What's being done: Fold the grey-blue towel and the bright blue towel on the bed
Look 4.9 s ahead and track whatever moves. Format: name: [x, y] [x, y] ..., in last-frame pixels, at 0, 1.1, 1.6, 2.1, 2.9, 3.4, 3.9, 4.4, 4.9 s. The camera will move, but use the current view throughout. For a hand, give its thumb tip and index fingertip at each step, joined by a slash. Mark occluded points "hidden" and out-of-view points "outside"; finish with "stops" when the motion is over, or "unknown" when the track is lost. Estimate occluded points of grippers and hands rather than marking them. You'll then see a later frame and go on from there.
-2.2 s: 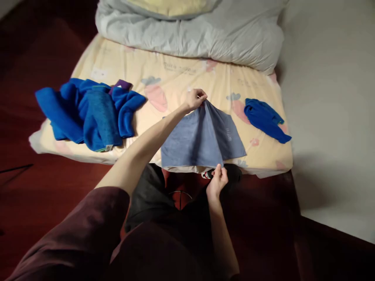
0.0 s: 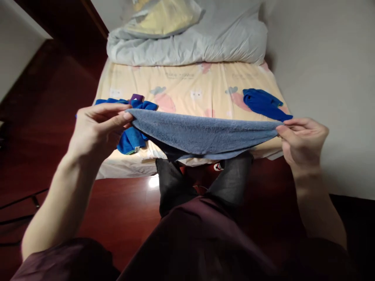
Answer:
grey-blue towel: [202, 136] [195, 129] [196, 124] stops
right hand: [269, 125]/[281, 124] [215, 105]/[217, 105] [199, 121]/[198, 114] [203, 112]/[204, 105] [207, 127]/[207, 121] [202, 112]/[204, 106] [203, 135]/[201, 128] [217, 153]/[214, 147] [214, 151]/[212, 144]

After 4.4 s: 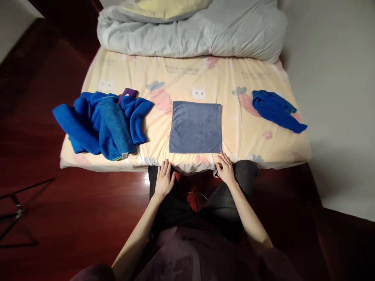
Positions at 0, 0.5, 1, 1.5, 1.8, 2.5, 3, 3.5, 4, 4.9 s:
grey-blue towel: [196, 127] [196, 127] [196, 127] [196, 127] [195, 129] [190, 122] [178, 103] [203, 134] stops
left hand: [175, 172]/[171, 161] [181, 158]/[181, 148] [176, 166]/[179, 156] [172, 142]/[169, 137] [177, 135]/[174, 135] [172, 143]/[174, 147] unknown
right hand: [218, 163]/[216, 155] [215, 160]/[214, 152] [217, 160]/[214, 155] [221, 136]/[217, 133] [189, 104]/[184, 99] [182, 89]/[186, 89] [226, 104]/[228, 106] [219, 153]/[220, 156] [219, 161]/[222, 162] [222, 113]/[224, 116]

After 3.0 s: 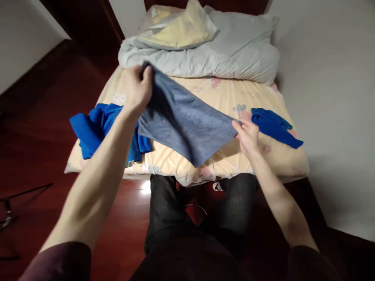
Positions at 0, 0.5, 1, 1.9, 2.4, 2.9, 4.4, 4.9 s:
grey-blue towel: [187, 119] [205, 146] [205, 147] [204, 145] [202, 137] [202, 137] [202, 142] [201, 141]
right hand: [230, 122]/[231, 123] [220, 165]/[221, 167] [220, 173]/[224, 174] [223, 127]/[225, 129] [208, 124]/[209, 117] [209, 146]/[210, 136] [225, 158]/[224, 159] [225, 157]/[223, 160]

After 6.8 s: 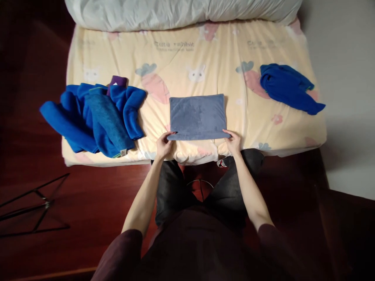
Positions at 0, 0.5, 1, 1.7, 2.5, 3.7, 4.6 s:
grey-blue towel: [198, 118] [198, 122] [197, 125] [198, 127] [197, 127] [195, 131] [195, 132]
left hand: [175, 137]/[174, 134] [170, 137]/[168, 136] [170, 139]/[167, 138] [171, 140]/[169, 139] [174, 148]/[172, 139] [165, 138]/[164, 141] [169, 139]/[165, 137]
right hand: [226, 138]/[223, 131] [226, 133]/[226, 136] [223, 134]/[226, 134] [223, 136]/[224, 135] [221, 145]/[218, 136] [222, 134]/[225, 140] [222, 135]/[225, 133]

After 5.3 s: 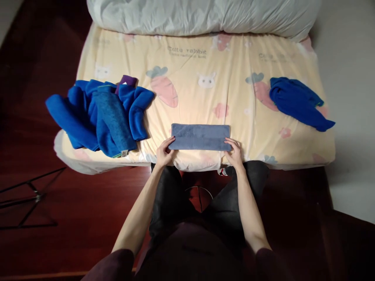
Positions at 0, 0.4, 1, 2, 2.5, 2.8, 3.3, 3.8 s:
grey-blue towel: [200, 137] [200, 140] [199, 144] [200, 142] [178, 120] [154, 98] [148, 110] [143, 107]
left hand: [177, 147]/[176, 139] [171, 143]/[170, 144] [171, 141]/[169, 138] [188, 139]/[184, 145] [178, 118]/[173, 116] [147, 111]/[138, 102] [143, 119]/[137, 113] [142, 119]/[111, 90]
right hand: [226, 150]/[224, 143] [228, 144]/[229, 146] [226, 143]/[228, 143] [208, 142]/[205, 135] [187, 145]/[189, 126] [145, 134]/[151, 123] [133, 135]/[145, 124] unknown

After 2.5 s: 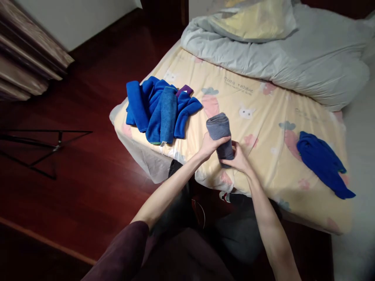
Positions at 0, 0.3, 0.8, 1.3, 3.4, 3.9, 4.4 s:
grey-blue towel: [221, 137] [213, 114] [201, 120] [200, 117] [190, 113] stops
bright blue towel: [322, 165] [322, 165] [322, 165] [322, 165] [322, 165] [316, 156] [212, 221]
left hand: [231, 138]/[224, 133] [217, 126]/[211, 116] [204, 128]/[199, 121] [203, 128]/[193, 100] unknown
right hand: [219, 160]/[225, 144] [192, 138]/[200, 130] [183, 134]/[193, 129] unknown

